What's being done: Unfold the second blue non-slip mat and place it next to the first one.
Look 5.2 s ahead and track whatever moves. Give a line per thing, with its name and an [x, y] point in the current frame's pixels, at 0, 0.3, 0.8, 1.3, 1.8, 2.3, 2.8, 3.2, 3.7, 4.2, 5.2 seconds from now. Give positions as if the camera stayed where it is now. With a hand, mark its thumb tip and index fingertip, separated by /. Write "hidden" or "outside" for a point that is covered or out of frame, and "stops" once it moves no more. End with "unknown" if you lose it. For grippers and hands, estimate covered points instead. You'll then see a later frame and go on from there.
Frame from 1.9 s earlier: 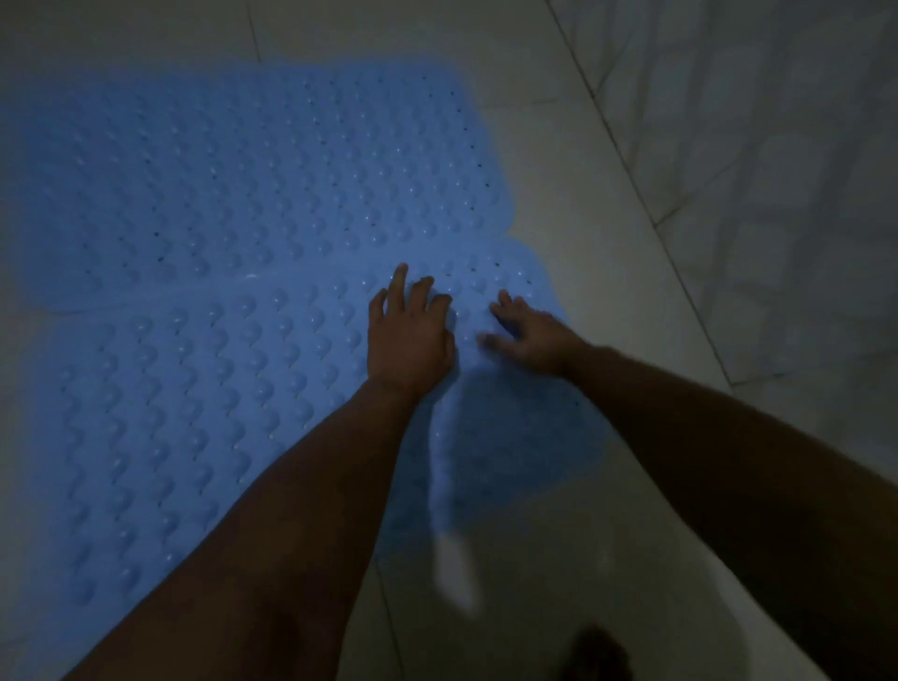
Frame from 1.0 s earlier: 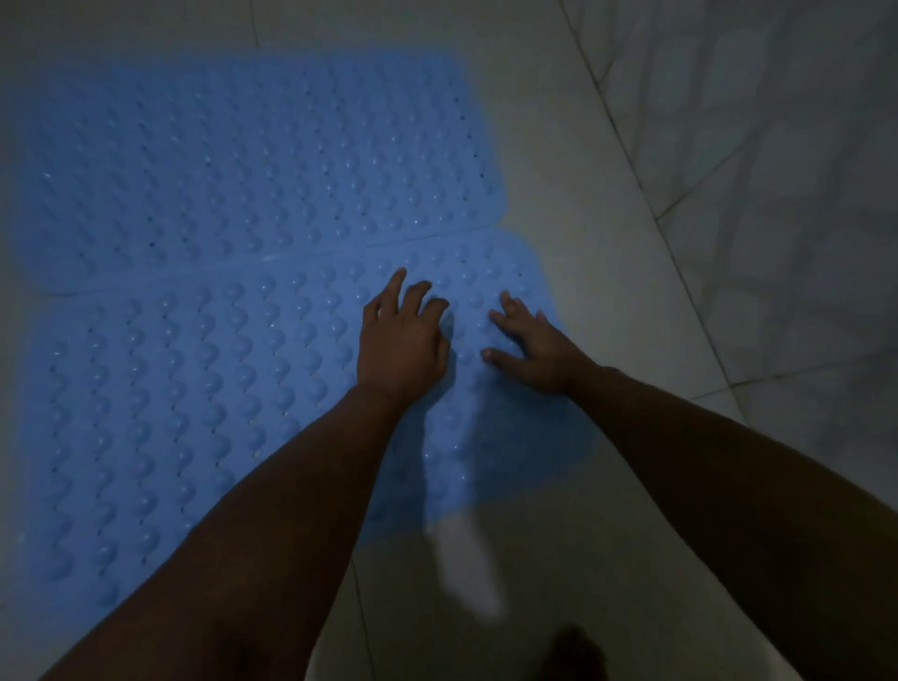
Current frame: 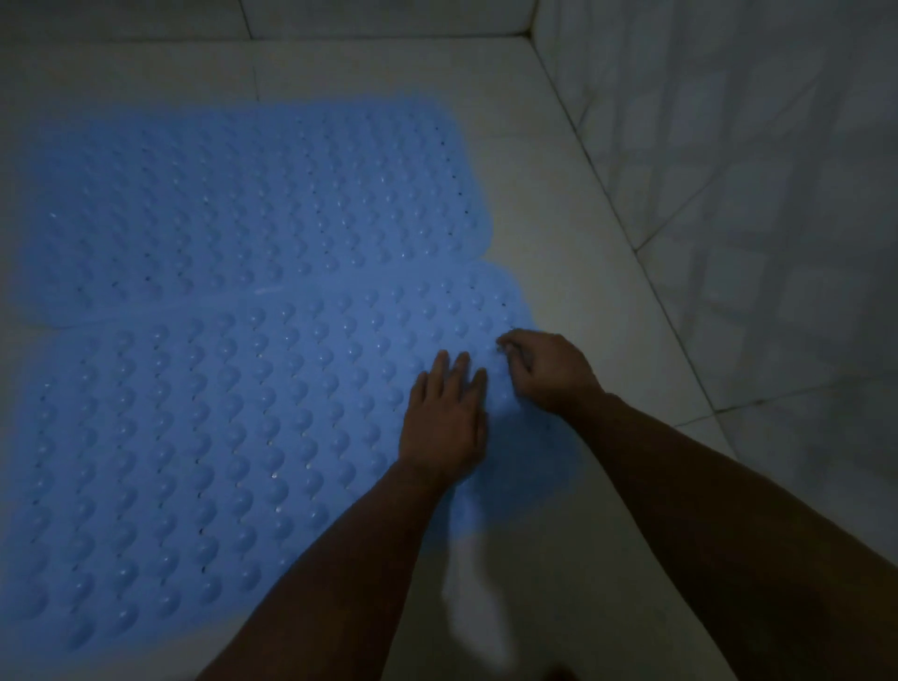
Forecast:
left hand: [482, 412]/[472, 376] [515, 419]/[483, 369] [450, 393]/[458, 380] [358, 407]/[367, 373] [407, 428]/[398, 388] [428, 443]/[402, 384] [280, 444]/[284, 407] [231, 447]/[231, 413] [283, 475]/[255, 422] [210, 475]/[218, 433] [148, 495]/[128, 448]
right hand: [509, 347]/[501, 342] [516, 322]/[508, 311] [488, 365]/[482, 357] [385, 436]/[413, 380] [408, 357]/[416, 357] [423, 357]/[422, 352] [304, 453]/[322, 402] [281, 465]/[317, 400] [301, 383]/[304, 374] [244, 413]/[251, 400] [129, 421]/[158, 410]

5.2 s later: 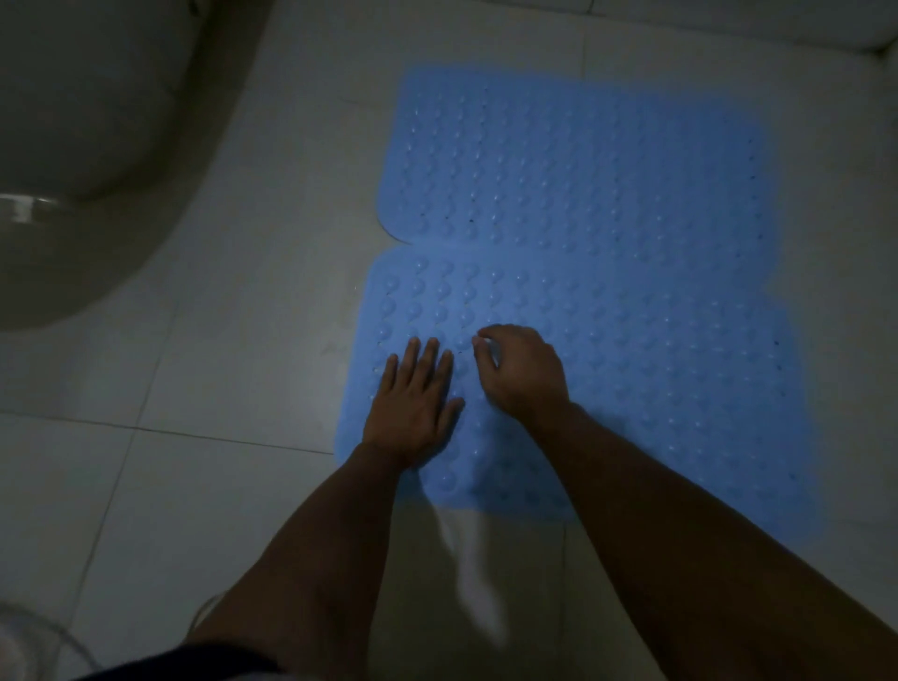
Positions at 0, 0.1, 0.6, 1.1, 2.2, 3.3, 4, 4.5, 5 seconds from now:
left hand: [457, 398]/[441, 355] [462, 404]/[443, 355] [458, 402]/[445, 355] [440, 420]/[419, 368] [429, 391]/[424, 357] [625, 458]/[608, 406] [614, 407]/[607, 379] [735, 462]/[731, 430] [768, 511]/[744, 445]
right hand: [478, 340]/[483, 336] [484, 333]/[485, 334] [486, 355]/[486, 357] [463, 364]/[464, 366] [451, 441]/[476, 395] [665, 394]/[657, 385] [627, 446]/[650, 409] [806, 403]/[787, 394] [803, 428]/[793, 425]

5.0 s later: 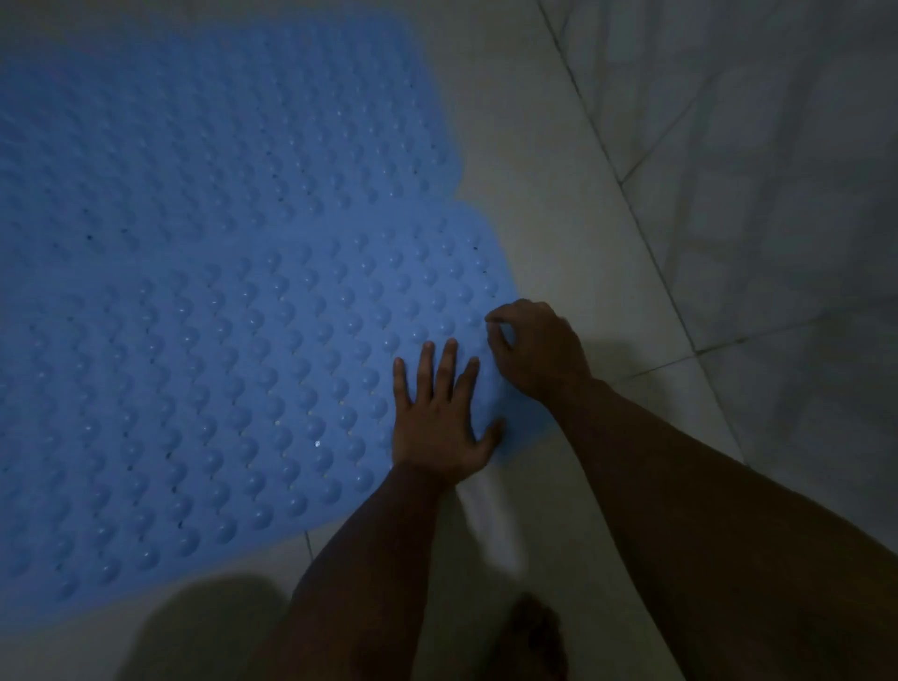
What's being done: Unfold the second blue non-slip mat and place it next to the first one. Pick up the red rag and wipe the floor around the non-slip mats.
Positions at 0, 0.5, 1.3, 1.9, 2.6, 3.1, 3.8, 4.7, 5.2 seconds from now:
left hand: [499, 420]/[471, 363] [425, 353]/[420, 328] outside unknown
right hand: [495, 327]/[495, 326] [453, 382]/[481, 336] [254, 272]/[343, 237] unknown

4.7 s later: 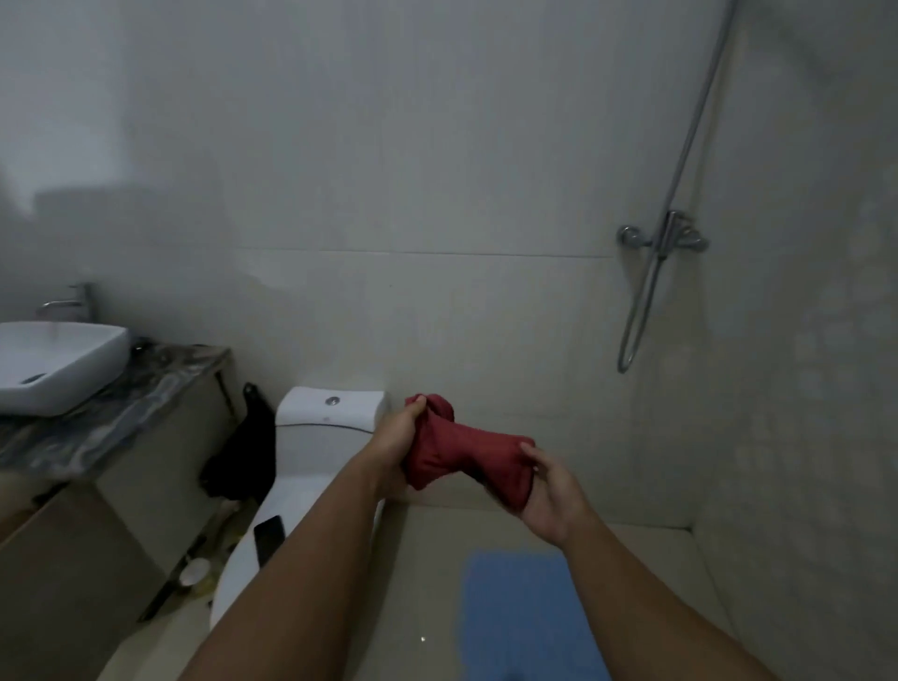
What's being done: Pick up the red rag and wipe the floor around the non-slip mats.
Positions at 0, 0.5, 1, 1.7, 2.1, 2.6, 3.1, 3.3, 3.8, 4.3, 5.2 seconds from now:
red rag: [467, 452] [461, 459] [438, 482] [421, 471] [411, 447] [441, 427] [552, 408] [570, 444] [505, 640] [463, 648] outside
left hand: [426, 399]/[445, 420] [411, 392]/[431, 412] [382, 407]/[370, 423] [339, 428]/[345, 425] [313, 401]/[328, 406] [433, 372]/[433, 358] [537, 414]/[518, 411] [570, 442]/[546, 445] [459, 617]/[468, 630] outside outside
right hand: [513, 449]/[494, 450] [530, 438]/[509, 442] [512, 434]/[512, 434] [504, 445]/[497, 453] [493, 429]/[470, 426] [456, 378]/[459, 354] [555, 364]/[558, 370] [555, 391]/[553, 403] [499, 622]/[499, 634] [459, 645]/[460, 643] outside

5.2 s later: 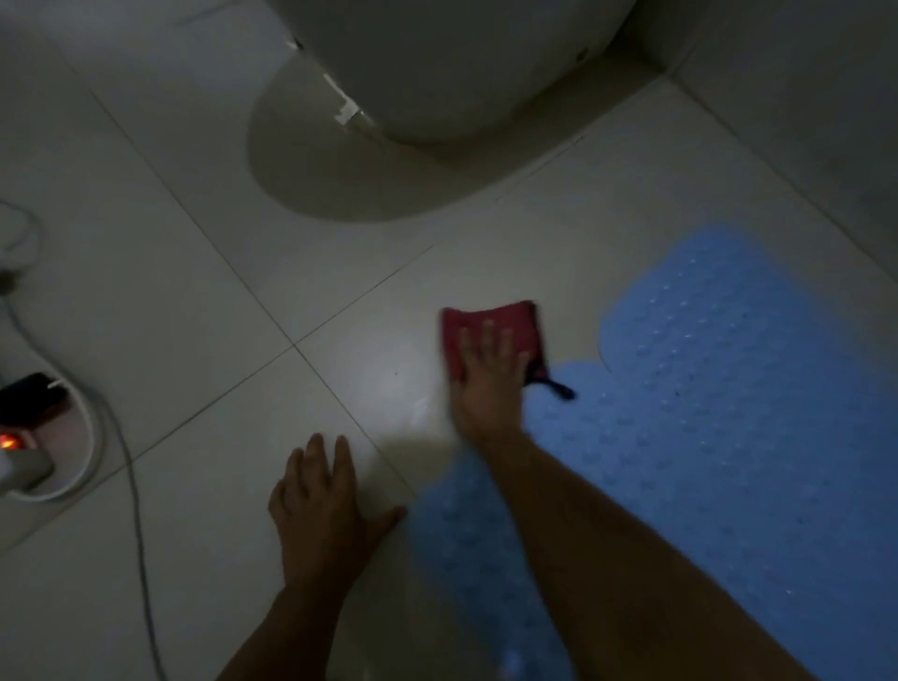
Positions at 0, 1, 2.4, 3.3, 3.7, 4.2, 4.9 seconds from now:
red rag: [491, 343] [563, 310] [730, 192] [847, 300] [840, 297] outside outside
left hand: [410, 506]/[338, 440] [517, 388]/[490, 353] [656, 289]/[624, 243] [659, 291]/[632, 241] [765, 395]/[761, 351] [782, 394]/[773, 348] [783, 395]/[780, 348]
right hand: [455, 380]/[460, 338] [554, 346]/[550, 312] [703, 197]/[708, 185] [819, 302]/[842, 286] [810, 314]/[827, 294] outside outside

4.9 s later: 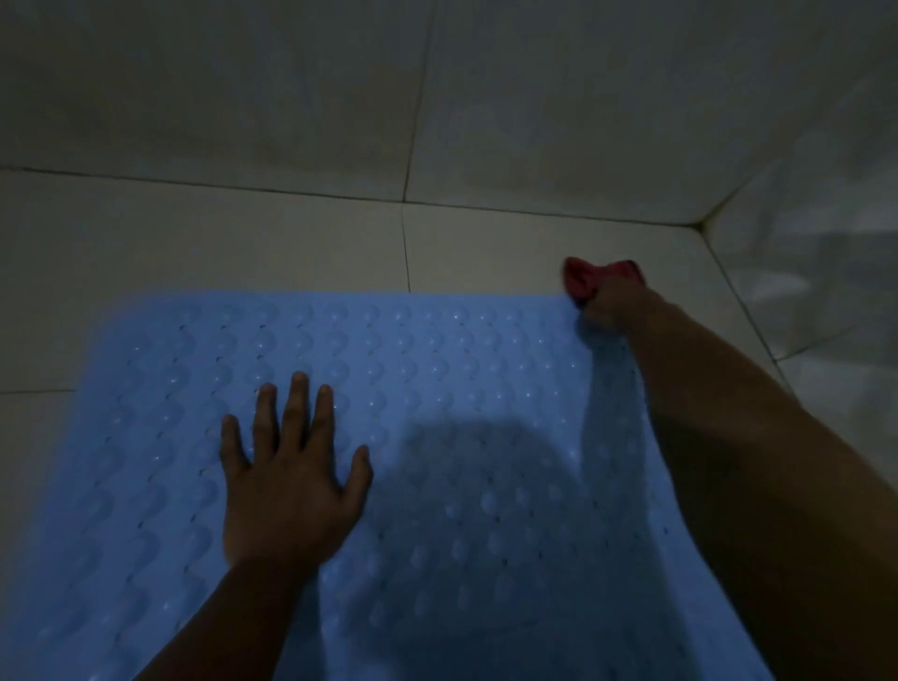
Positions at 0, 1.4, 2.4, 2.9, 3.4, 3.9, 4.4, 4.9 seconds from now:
red rag: [603, 282] [758, 568] outside outside outside outside outside outside
left hand: [364, 449]/[323, 389] outside/[553, 608] outside outside unknown
right hand: [577, 323]/[580, 268] [726, 610]/[712, 563] outside outside unknown

